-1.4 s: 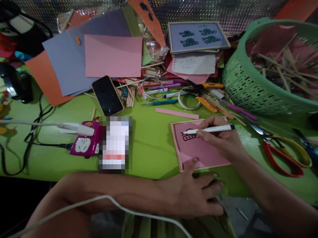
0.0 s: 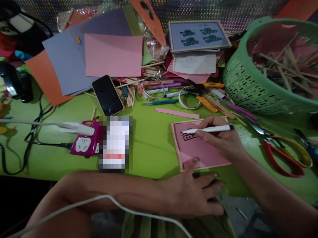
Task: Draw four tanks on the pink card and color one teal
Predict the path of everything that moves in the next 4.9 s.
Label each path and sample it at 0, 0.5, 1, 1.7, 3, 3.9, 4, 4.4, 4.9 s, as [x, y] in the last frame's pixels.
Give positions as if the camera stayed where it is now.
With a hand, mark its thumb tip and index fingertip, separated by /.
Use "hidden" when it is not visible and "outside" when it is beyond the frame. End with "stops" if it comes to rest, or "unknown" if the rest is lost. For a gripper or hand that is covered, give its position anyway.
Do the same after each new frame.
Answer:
white marker pen with black end: [208, 130] [207, 130] [207, 131] [209, 131] [209, 130] [240, 115] [241, 115] [243, 118] [234, 119]
left hand: [211, 203]/[216, 203] [211, 203]/[216, 203] [211, 203]/[216, 204] [212, 201]/[217, 203] [211, 202]/[215, 202] [209, 201]/[214, 200] [209, 201]/[213, 200] [207, 200]/[214, 199] [205, 200]/[211, 198]
right hand: [193, 131]/[199, 130] [192, 131]/[198, 131] [192, 133]/[199, 133] [194, 132]/[201, 132] [195, 132]/[200, 131] [229, 114]/[236, 113] [231, 114]/[237, 113] [238, 113]/[240, 117] [225, 117]/[227, 119]

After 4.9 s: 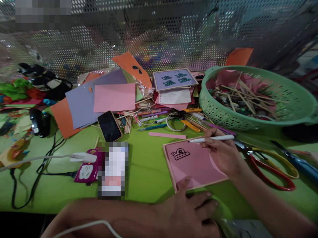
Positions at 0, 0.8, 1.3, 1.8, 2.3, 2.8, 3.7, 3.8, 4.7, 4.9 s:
white marker pen with black end: [211, 139] [199, 149] [198, 149] [198, 149] [203, 142] [210, 141] [216, 139] [217, 139] [233, 136] [232, 137]
left hand: [208, 227]/[215, 226] [212, 228]/[220, 229] [212, 228]/[219, 228] [213, 227]/[220, 231] [209, 228]/[217, 226] [209, 224]/[213, 224] [207, 225]/[216, 223] [208, 225]/[216, 223] [202, 221]/[209, 215] [203, 218]/[207, 213]
right hand: [204, 138]/[207, 139] [186, 150]/[192, 150] [186, 151]/[191, 150] [186, 151]/[191, 150] [193, 144]/[196, 143] [201, 140]/[203, 140] [210, 134]/[210, 140] [210, 134]/[211, 139] [227, 131]/[223, 133] [227, 132]/[221, 134]

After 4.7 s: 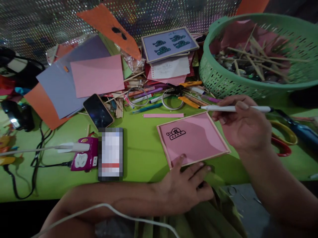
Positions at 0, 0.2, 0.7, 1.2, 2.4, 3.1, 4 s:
white marker pen with black end: [236, 108] [234, 109] [218, 118] [211, 120] [213, 120] [219, 116] [212, 122]
pink card with wooden stick frame: [192, 139] [188, 138] stops
right hand: [229, 104]/[224, 107] [229, 105]/[221, 108] [204, 117]/[210, 117] [196, 121]/[203, 122] [197, 119]/[205, 121] [203, 113]/[211, 118] [197, 121]/[204, 124]

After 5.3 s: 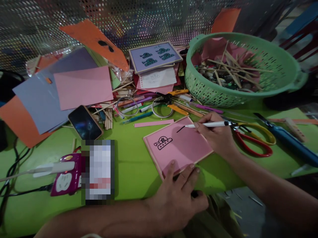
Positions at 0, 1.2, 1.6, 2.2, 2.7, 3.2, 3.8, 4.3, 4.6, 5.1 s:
white marker pen with black end: [208, 124] [202, 131] [202, 131] [202, 131] [209, 126] [212, 124] [211, 125] [201, 130] stops
right hand: [192, 123]/[200, 126] [187, 131]/[194, 134] [187, 131]/[194, 134] [187, 132]/[195, 134] [192, 125]/[202, 128] [198, 122]/[205, 124] [196, 123]/[204, 125] [187, 130]/[193, 132] stops

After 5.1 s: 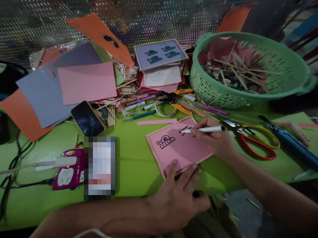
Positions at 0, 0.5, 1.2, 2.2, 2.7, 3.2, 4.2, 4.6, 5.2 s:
white marker pen with black end: [203, 130] [204, 130] [210, 126] [208, 128] [203, 130] [202, 130] [203, 132] [205, 131] [214, 124]
right hand: [189, 130]/[195, 131] [189, 130]/[195, 132] [195, 124]/[203, 128] [194, 127]/[201, 128] [189, 130]/[195, 131] [188, 131]/[195, 131] [188, 132]/[195, 136] [190, 130]/[198, 133] [199, 121]/[206, 123]

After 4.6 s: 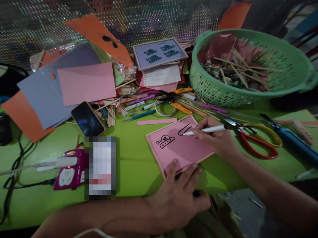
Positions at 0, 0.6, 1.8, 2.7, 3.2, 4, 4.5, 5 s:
white marker pen with black end: [205, 130] [214, 123] [215, 124] [212, 123] [205, 124] [204, 126] [204, 126] [201, 126]
right hand: [190, 129]/[198, 132] [199, 120]/[206, 122] [200, 121]/[208, 123] [198, 125]/[201, 121] [193, 125]/[199, 123] [192, 127]/[199, 127] [191, 128]/[198, 127] [189, 127]/[197, 127]

